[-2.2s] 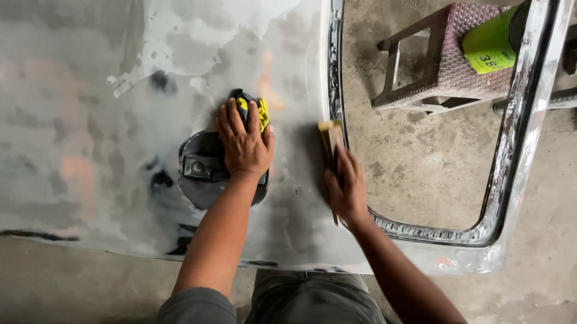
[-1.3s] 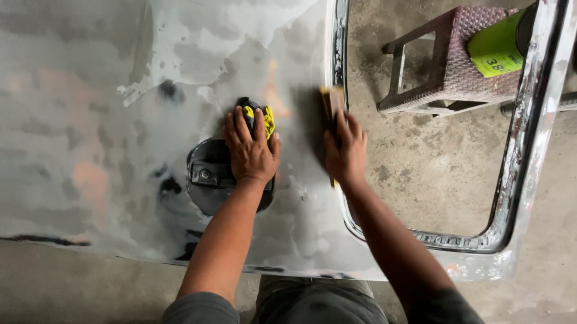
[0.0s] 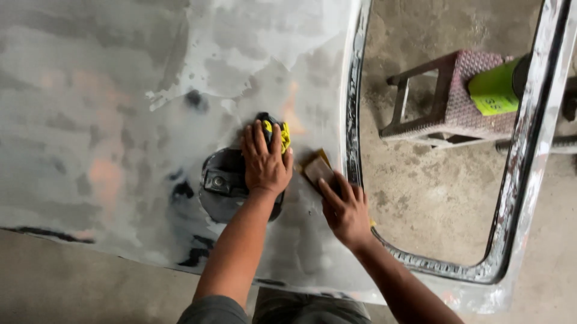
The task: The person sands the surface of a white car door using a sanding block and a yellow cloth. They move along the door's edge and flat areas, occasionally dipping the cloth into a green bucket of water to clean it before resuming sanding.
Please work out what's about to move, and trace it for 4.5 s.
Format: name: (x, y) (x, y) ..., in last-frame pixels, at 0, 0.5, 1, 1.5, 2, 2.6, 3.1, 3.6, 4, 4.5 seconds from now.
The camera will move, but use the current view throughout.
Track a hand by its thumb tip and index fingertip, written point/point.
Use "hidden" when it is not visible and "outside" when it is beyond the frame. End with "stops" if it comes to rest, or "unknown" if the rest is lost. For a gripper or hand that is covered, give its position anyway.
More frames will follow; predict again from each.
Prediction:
yellow and black cloth: (274, 134) (272, 134) (274, 132) (274, 135) (272, 134) (247, 126) (224, 136) (227, 139) (252, 137) (280, 140)
brown rectangular sanding block: (330, 183) (319, 118) (305, 76) (317, 128) (303, 126) (295, 94) (316, 175) (306, 116) (310, 138) (332, 182)
dark sandpaper sheet with yellow backing: (322, 179) (312, 115) (297, 73) (309, 126) (297, 126) (287, 95) (308, 174) (297, 116) (302, 137) (323, 179)
left hand: (289, 148)/(274, 123) (288, 150)/(274, 124) (288, 151)/(276, 126) (287, 150)/(275, 123) (286, 155)/(274, 127) (252, 144)/(248, 120) (236, 147)/(219, 125) (247, 148)/(222, 125) (270, 154)/(255, 125) (298, 157)/(286, 130)
right hand: (326, 198)/(320, 176) (316, 138)/(311, 113) (304, 89)/(293, 65) (320, 145)/(312, 123) (303, 146)/(297, 124) (294, 117)/(287, 89) (312, 192)/(310, 167) (301, 139)/(299, 111) (309, 158)/(305, 132) (324, 197)/(326, 171)

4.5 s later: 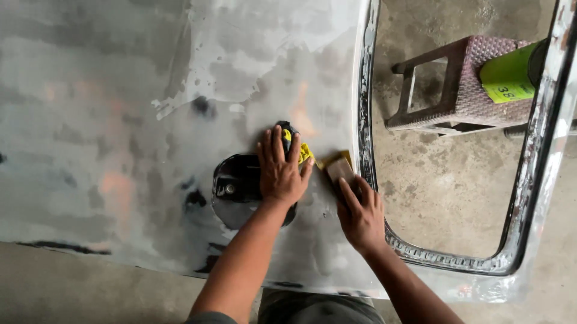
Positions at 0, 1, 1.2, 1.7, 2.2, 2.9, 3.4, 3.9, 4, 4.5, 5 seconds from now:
yellow and black cloth: (292, 144) (294, 143) (294, 143) (294, 145) (320, 178) (263, 242) (356, 279) (274, 270) (308, 273) (329, 195) (340, 93)
brown rectangular sanding block: (347, 184) (346, 131) (346, 109) (348, 212) (369, 224) (405, 233) (388, 254) (369, 247) (373, 243) (374, 213) (367, 187)
dark sandpaper sheet with yellow backing: (338, 182) (338, 129) (338, 107) (342, 212) (361, 223) (395, 231) (380, 251) (360, 246) (363, 241) (364, 212) (358, 185)
left hand: (311, 160)/(298, 133) (311, 157)/(297, 132) (309, 156)/(297, 132) (306, 157)/(297, 133) (325, 194)/(325, 171) (274, 250)/(264, 231) (356, 299)/(373, 287) (288, 287)/(280, 260) (323, 291)/(318, 262) (350, 215)/(353, 192) (350, 112)/(355, 84)
right hand: (339, 199)/(341, 173) (344, 153)/(341, 125) (342, 133)/(340, 103) (350, 234)/(342, 212) (363, 242)/(364, 219) (394, 249)/(405, 228) (381, 273)/(390, 252) (359, 265)/(371, 246) (362, 263)/(374, 241) (363, 233)/(376, 210) (355, 205)/(370, 183)

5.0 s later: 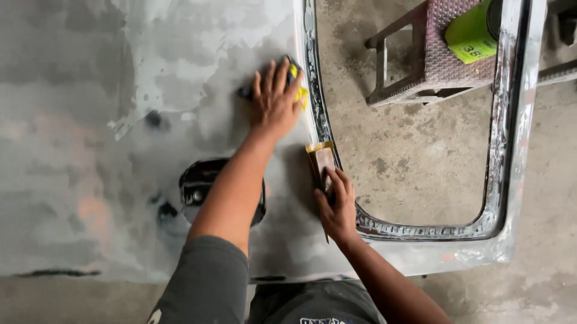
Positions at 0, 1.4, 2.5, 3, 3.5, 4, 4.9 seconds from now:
yellow and black cloth: (288, 83) (230, 108) (236, 107) (238, 106) (237, 105) (236, 106) (292, 43)
brown rectangular sanding block: (327, 173) (295, 116) (294, 135) (287, 41) (299, 119) (296, 177) (323, 179)
dark sandpaper sheet with yellow backing: (318, 173) (287, 115) (286, 134) (278, 40) (290, 118) (288, 177) (315, 176)
left hand: (303, 100)/(302, 71) (243, 122)/(231, 96) (251, 120)/(240, 94) (252, 121)/(241, 95) (252, 121)/(240, 93) (251, 121)/(239, 94) (303, 62)/(299, 29)
right hand: (318, 192)/(329, 169) (293, 140)/(290, 110) (292, 162)/(288, 133) (283, 70)/(280, 31) (299, 144)/(294, 114) (299, 198)/(290, 175) (316, 202)/(322, 176)

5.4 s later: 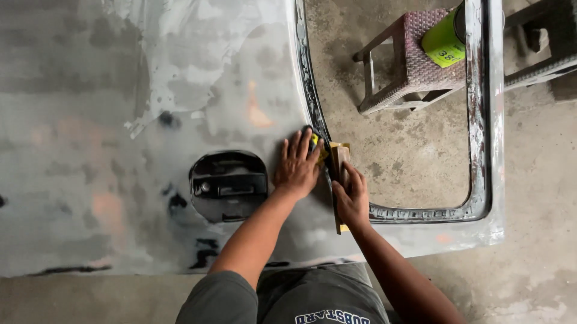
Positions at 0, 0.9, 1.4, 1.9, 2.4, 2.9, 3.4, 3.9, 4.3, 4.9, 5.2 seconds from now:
yellow and black cloth: (314, 146) (279, 206) (284, 219) (426, 221) outside outside outside outside outside outside outside
brown rectangular sanding block: (343, 178) (367, 221) (363, 224) hidden hidden hidden hidden hidden hidden hidden hidden
dark sandpaper sheet with yellow backing: (337, 180) (359, 221) (359, 229) (434, 244) outside outside outside outside outside outside outside
left hand: (319, 166)/(322, 139) (291, 211)/(276, 195) (292, 232)/(291, 215) (428, 231)/(431, 210) outside outside outside outside outside outside outside
right hand: (336, 184)/(347, 163) (363, 239)/(368, 217) (363, 225)/(360, 204) (447, 244)/(444, 220) outside outside outside outside outside outside outside

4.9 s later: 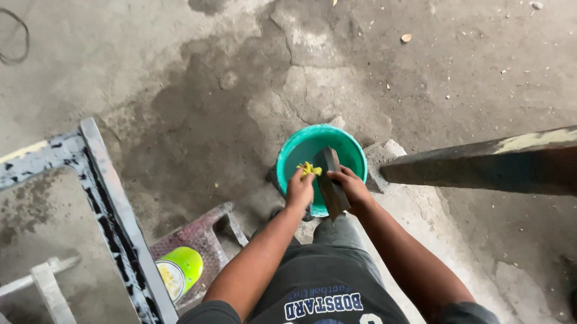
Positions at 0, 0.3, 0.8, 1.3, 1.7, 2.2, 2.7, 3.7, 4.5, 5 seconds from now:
yellow and black cloth: (307, 171) (310, 166) (310, 170) (311, 174) (311, 179) (306, 174) (308, 164) (314, 176) (316, 196) (306, 183)
brown rectangular sanding block: hidden hidden hidden hidden hidden hidden (330, 171) hidden (330, 198) (330, 198)
dark sandpaper sheet with yellow backing: (331, 184) (327, 172) (327, 208) (335, 179) (325, 185) (331, 175) (329, 178) (328, 175) (329, 172) (330, 169)
left hand: (312, 174)/(311, 169) (311, 163)/(312, 159) (314, 193)/(311, 193) (309, 171)/(309, 167) (315, 182)/(310, 178) (306, 176)/(302, 170) (334, 191)/(310, 147) (339, 196)/(318, 160) (319, 176)/(318, 170) (324, 178)/(317, 171)
right hand: (331, 173)/(328, 167) (326, 162)/(327, 154) (327, 190)/(330, 184) (338, 172)/(336, 170) (328, 185)/(332, 174) (337, 173)/(333, 168) (336, 182)/(324, 171) (329, 176)/(324, 164) (337, 167)/(333, 148) (335, 166)/(339, 151)

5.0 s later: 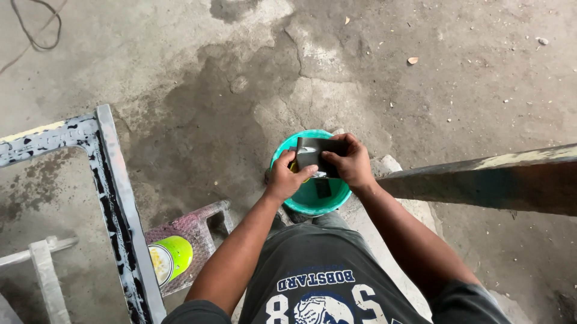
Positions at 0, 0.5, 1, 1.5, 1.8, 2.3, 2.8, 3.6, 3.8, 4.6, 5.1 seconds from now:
yellow and black cloth: (296, 168) (304, 149) (316, 156) (323, 146) (315, 153) (300, 164) (230, 240) outside outside outside outside
dark sandpaper sheet with yellow backing: (318, 157) (329, 149) (332, 153) (328, 154) (326, 155) (309, 159) (243, 228) (171, 302) (154, 319) outside outside
left hand: (312, 164)/(307, 158) (324, 165)/(318, 141) (327, 171)/(321, 143) (325, 152)/(318, 123) (322, 147)/(311, 135) (310, 164)/(288, 154) (225, 237)/(217, 239) outside outside outside outside
right hand: (324, 155)/(328, 142) (326, 149)/(332, 141) (333, 149)/(326, 144) (334, 145)/(322, 140) (323, 152)/(316, 147) (308, 166)/(300, 159) (242, 232)/(236, 230) (171, 305)/(167, 299) (157, 317)/(147, 317) outside outside

